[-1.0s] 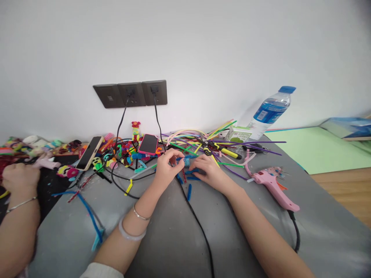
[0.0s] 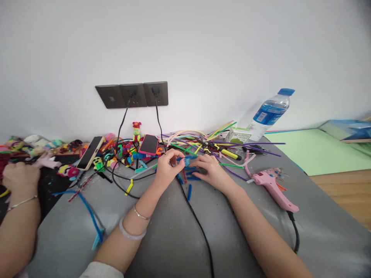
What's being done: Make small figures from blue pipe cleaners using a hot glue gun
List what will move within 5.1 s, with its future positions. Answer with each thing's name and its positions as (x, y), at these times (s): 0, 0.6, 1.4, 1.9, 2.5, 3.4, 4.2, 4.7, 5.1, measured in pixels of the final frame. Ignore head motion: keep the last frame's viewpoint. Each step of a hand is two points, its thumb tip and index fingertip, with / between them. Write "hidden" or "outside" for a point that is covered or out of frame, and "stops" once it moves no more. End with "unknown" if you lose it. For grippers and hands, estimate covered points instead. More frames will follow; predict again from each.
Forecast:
left hand: (183, 160)/(183, 159) (182, 160)/(183, 159) (182, 160)/(183, 159) (183, 161)/(184, 160) (188, 167)/(190, 167) (192, 171)/(192, 170) (195, 176)/(195, 175) stops
right hand: (192, 172)/(190, 169) (196, 171)/(196, 172) (207, 158)/(205, 158) (203, 160)/(200, 160) (198, 166)/(196, 164) (201, 170)/(201, 170) (200, 176)/(203, 176) (202, 175)/(202, 174) (203, 175)/(202, 175)

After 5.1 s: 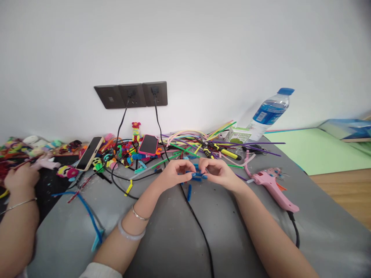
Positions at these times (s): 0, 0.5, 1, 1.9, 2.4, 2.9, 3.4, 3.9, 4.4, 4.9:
short blue pipe cleaner piece: (198, 175) (196, 167) (196, 167) (196, 167) (196, 167) (194, 166) (193, 163) stops
left hand: (194, 175)/(194, 174) (190, 168)/(191, 167) (188, 164)/(189, 163) (183, 171)/(173, 175) (175, 167)/(173, 171) (193, 169)/(190, 166) (190, 164)/(187, 163) (190, 164)/(187, 162) (192, 168)/(192, 163) (188, 163)/(191, 160)
right hand: (203, 175)/(202, 175) (201, 166)/(202, 166) (198, 161)/(199, 163) (207, 160)/(206, 162) (214, 153)/(209, 153) (195, 164)/(192, 163) (198, 160)/(195, 161) (197, 161)/(196, 162) (199, 160)/(199, 163) (198, 162)/(196, 160)

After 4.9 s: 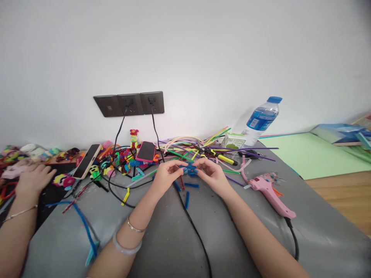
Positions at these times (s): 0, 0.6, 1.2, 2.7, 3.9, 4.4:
left hand: (185, 169)/(188, 166) (186, 170)/(186, 165) (191, 169)/(189, 167) (190, 167)/(188, 167) (174, 169)/(177, 170) (174, 179)/(177, 179)
right hand: (195, 169)/(193, 167) (197, 166)/(196, 166) (192, 172)/(195, 173) (193, 170)/(195, 172) (204, 163)/(204, 166) (203, 165)/(203, 168)

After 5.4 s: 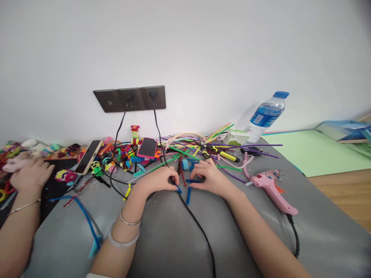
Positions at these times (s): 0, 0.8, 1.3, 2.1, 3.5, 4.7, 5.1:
pink hot glue gun: (270, 187) (270, 187) (270, 187) (270, 187) (270, 187) hidden (327, 192)
short blue pipe cleaner piece: (177, 187) (184, 179) (192, 172) (193, 165) (190, 165) (187, 163) (187, 166)
left hand: (176, 189)/(178, 187) (182, 180)/(184, 179) (189, 173)/(190, 172) (186, 167)/(187, 166) (192, 168)/(190, 166) (189, 165)/(188, 163) (190, 168)/(190, 166)
right hand: (188, 183)/(193, 181) (196, 170)/(197, 173) (193, 173)/(193, 173) (196, 167)/(196, 166) (197, 166)/(198, 169) unknown

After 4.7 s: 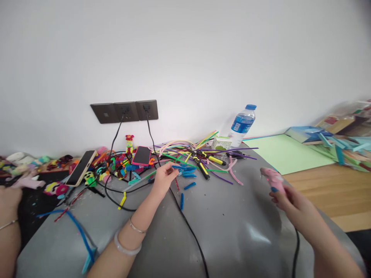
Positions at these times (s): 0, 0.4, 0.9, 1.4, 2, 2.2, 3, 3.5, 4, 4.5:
pink hot glue gun: hidden (286, 183) (217, 185) (212, 185) (214, 184) (216, 184) (221, 183) (222, 183) (266, 184) (253, 191)

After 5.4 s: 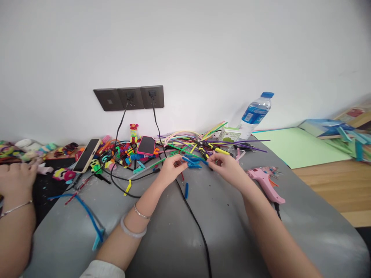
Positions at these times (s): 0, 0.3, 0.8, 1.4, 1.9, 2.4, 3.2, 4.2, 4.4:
short blue pipe cleaner piece: (203, 161) (197, 160) (194, 163) stops
right hand: (208, 163)/(208, 166) (200, 161)/(201, 165) (196, 164)/(197, 167) stops

